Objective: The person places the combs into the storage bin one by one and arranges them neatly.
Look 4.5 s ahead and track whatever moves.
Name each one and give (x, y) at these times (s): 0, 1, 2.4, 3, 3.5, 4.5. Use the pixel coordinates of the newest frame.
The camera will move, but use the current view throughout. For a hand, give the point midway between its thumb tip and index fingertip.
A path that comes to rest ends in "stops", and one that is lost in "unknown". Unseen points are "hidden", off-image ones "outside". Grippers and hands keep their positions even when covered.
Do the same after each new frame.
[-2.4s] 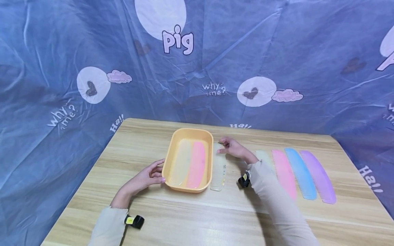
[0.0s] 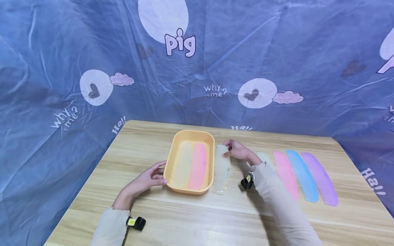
translucent white comb with printed marks: (222, 169) (225, 170) (232, 165) (234, 159) (229, 154) (213, 155)
right hand: (227, 152) (231, 151) (240, 142) (242, 136) (238, 132) (223, 132)

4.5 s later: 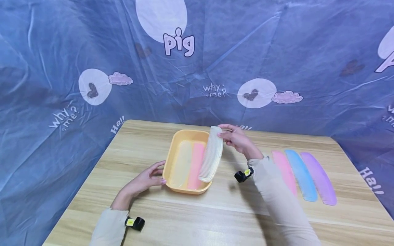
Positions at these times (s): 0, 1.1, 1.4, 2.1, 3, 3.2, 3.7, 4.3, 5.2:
translucent white comb with printed marks: (212, 154) (201, 159) (200, 161) (201, 162) (197, 165) stops
right hand: (222, 131) (210, 137) (209, 139) (208, 141) (211, 139) (211, 139) (206, 137) (198, 145) (195, 155)

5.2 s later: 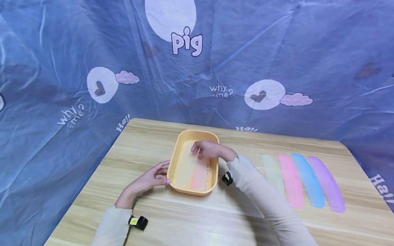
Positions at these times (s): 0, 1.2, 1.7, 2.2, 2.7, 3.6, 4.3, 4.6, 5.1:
right hand: (200, 156) (205, 158) (203, 161) (204, 162) (204, 160) (225, 145) (252, 149) (261, 153) (270, 157)

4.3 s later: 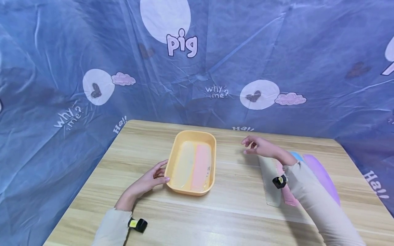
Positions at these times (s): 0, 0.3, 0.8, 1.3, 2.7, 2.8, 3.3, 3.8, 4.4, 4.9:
pale greenish-white comb: (270, 179) (270, 179) (270, 179) (270, 179) (269, 183) (270, 182) (270, 183) (271, 183) (270, 184) (263, 185)
right hand: (248, 149) (257, 152) (266, 156) (270, 160) (270, 162) (269, 162) (270, 162) (270, 163) (269, 163) (271, 158)

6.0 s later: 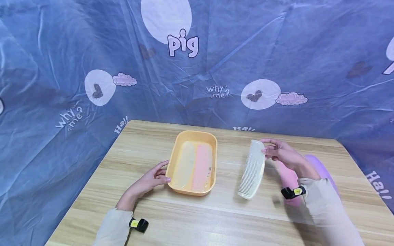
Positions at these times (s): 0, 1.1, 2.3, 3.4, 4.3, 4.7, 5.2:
pale greenish-white comb: (253, 170) (225, 160) (193, 159) (187, 162) (187, 162) stops
right hand: (266, 148) (240, 138) (209, 137) (198, 141) stops

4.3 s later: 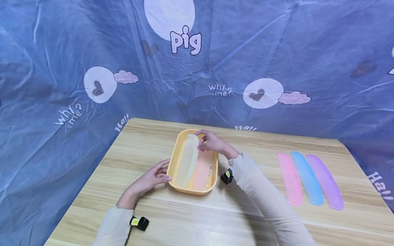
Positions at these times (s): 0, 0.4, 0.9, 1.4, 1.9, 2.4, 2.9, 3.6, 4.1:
right hand: (199, 142) (199, 142) (200, 142) (203, 141) (219, 137) (241, 135) (264, 135) (293, 143) (300, 151)

